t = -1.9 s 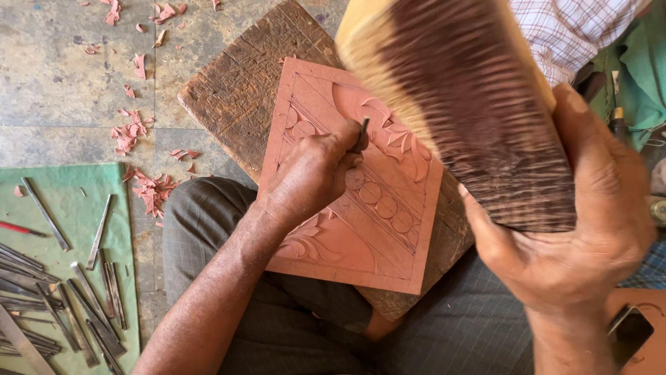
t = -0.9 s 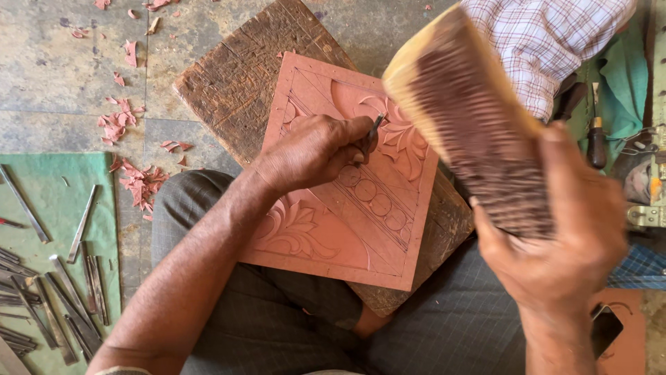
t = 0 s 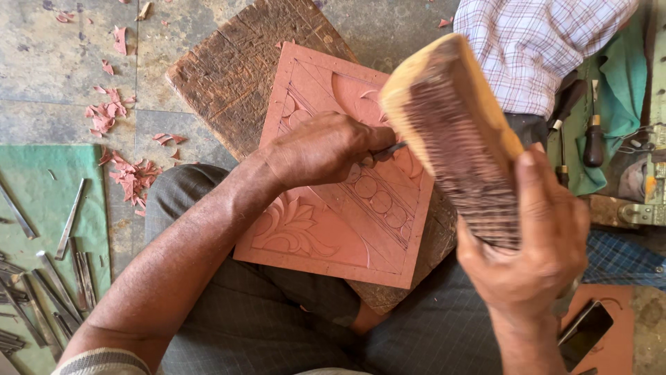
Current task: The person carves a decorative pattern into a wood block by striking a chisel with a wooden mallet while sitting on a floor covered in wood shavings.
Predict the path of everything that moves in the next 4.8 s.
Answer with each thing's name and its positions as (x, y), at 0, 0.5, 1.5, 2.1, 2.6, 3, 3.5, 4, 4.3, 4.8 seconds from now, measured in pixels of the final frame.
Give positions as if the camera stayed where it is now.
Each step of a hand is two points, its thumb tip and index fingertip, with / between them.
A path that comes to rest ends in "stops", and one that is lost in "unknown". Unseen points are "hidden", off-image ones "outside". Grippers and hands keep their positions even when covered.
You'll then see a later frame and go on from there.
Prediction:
wooden mallet: (460, 141) (567, 139) (503, 166) (529, 184) (502, 195) (484, 145) (394, 63) (395, 71) (459, 67) (452, 79)
thin metal chisel: (387, 152) (393, 154) (393, 159) (347, 95) (308, 102) (325, 104) (342, 113) (346, 105) (349, 100) (355, 101)
left hand: (369, 154)/(391, 151) (364, 157)/(381, 157) (374, 169)/(378, 168) (346, 96)/(352, 89) (323, 119)/(318, 111) (335, 124)/(328, 115) (338, 124)/(342, 97) (343, 122)/(348, 112) (347, 124)/(346, 114) (348, 116)/(352, 112)
right hand: (476, 200)/(530, 161) (495, 222)/(575, 191) (496, 233)/(577, 210) (492, 249)/(575, 214) (477, 257)/(543, 207) (475, 208)/(553, 164) (447, 125)/(480, 68) (449, 126)/(484, 77) (490, 134)/(571, 67) (489, 146)/(552, 93)

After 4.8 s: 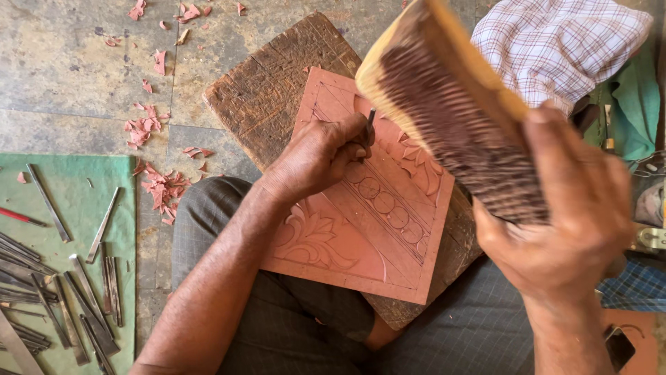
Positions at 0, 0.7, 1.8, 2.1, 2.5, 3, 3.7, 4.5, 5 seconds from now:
wooden mallet: (458, 112) (516, 121) (544, 147) (458, 167) (451, 176) (559, 173) (550, 201) (515, 84) (406, 90)
thin metal chisel: (368, 129) (376, 142) (392, 159) (388, 175) (371, 184) (394, 180) (308, 99) (330, 109) (342, 117)
left hand: (361, 143)/(365, 140) (362, 151)/(369, 149) (371, 164)/(381, 166) (369, 171)/(394, 171) (368, 180)/(378, 182) (377, 183)/(379, 183) (321, 118)/(313, 101) (331, 132)/(329, 118) (335, 135)/(340, 107)
right hand: (493, 172)/(548, 127) (498, 201)/(569, 147) (506, 230)/(591, 185) (482, 223)/(528, 194) (469, 231)/(532, 203) (483, 247)/(565, 223) (494, 265)/(572, 217) (464, 179)/(536, 124) (446, 142)/(478, 89)

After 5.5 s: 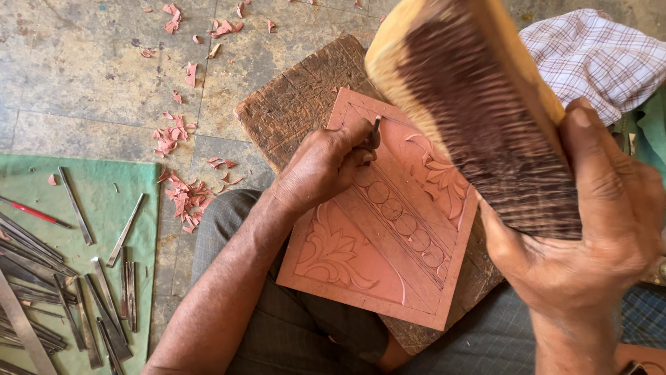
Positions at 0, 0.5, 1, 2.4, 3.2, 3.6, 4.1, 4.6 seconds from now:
wooden mallet: (479, 109) (476, 122) (476, 136) (464, 177) (513, 182) (452, 193) (619, 274) hidden
thin metal chisel: (375, 135) (381, 138) (389, 143) (390, 181) (403, 186) (371, 160) (318, 119) (289, 136)
left hand: (366, 152)/(370, 141) (369, 152)/(372, 146) (375, 152)/(381, 149) (377, 168)/(395, 179) (383, 183)/(389, 186) (389, 187)/(402, 188) (310, 112)/(312, 104) (307, 159)/(303, 145)
right hand: (492, 184)/(565, 124) (501, 190)/(564, 137) (500, 202)/(557, 160) (477, 226)/(538, 199) (511, 254)/(589, 230) (476, 247)/(551, 225) (542, 289)/(627, 266) (520, 297)/(589, 270)

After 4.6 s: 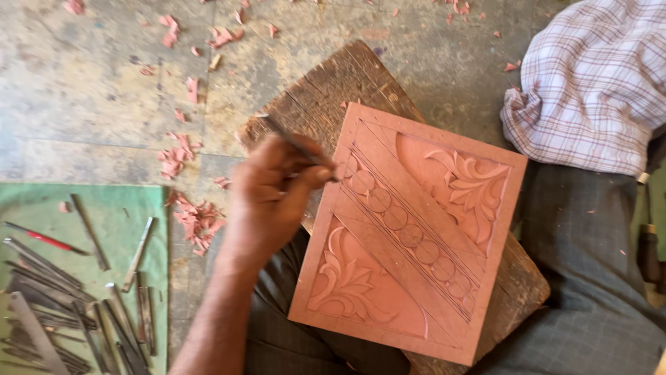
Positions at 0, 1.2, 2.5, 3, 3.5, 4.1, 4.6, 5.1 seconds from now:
wooden mallet: hidden (452, 93) (446, 115) (452, 120) (456, 138) (474, 147) (470, 166) (465, 179)
thin metal chisel: (299, 146) (367, 133) (374, 146) (382, 147) (387, 153) (393, 160) (389, 170) (382, 177)
left hand: (319, 170)/(314, 156) (359, 152)/(363, 138) (363, 147)/(372, 134) (367, 152)/(383, 139) (374, 148)/(389, 146) (386, 156)/(411, 152) (385, 162)/(415, 163) (384, 169)/(399, 176)
right hand: (558, 319)/(645, 294) (489, 174)/(562, 100) (498, 170)/(534, 126) (501, 181)/(554, 136) (498, 197)/(555, 163) (500, 216)/(568, 181) (488, 227)/(557, 201) (481, 236)/(544, 209)

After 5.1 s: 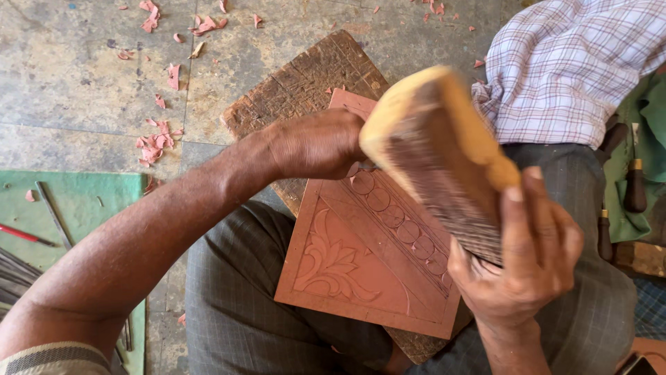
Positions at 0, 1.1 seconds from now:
wooden mallet: (442, 161) (463, 171)
right hand: (459, 217)/(513, 183) (472, 240)/(548, 213)

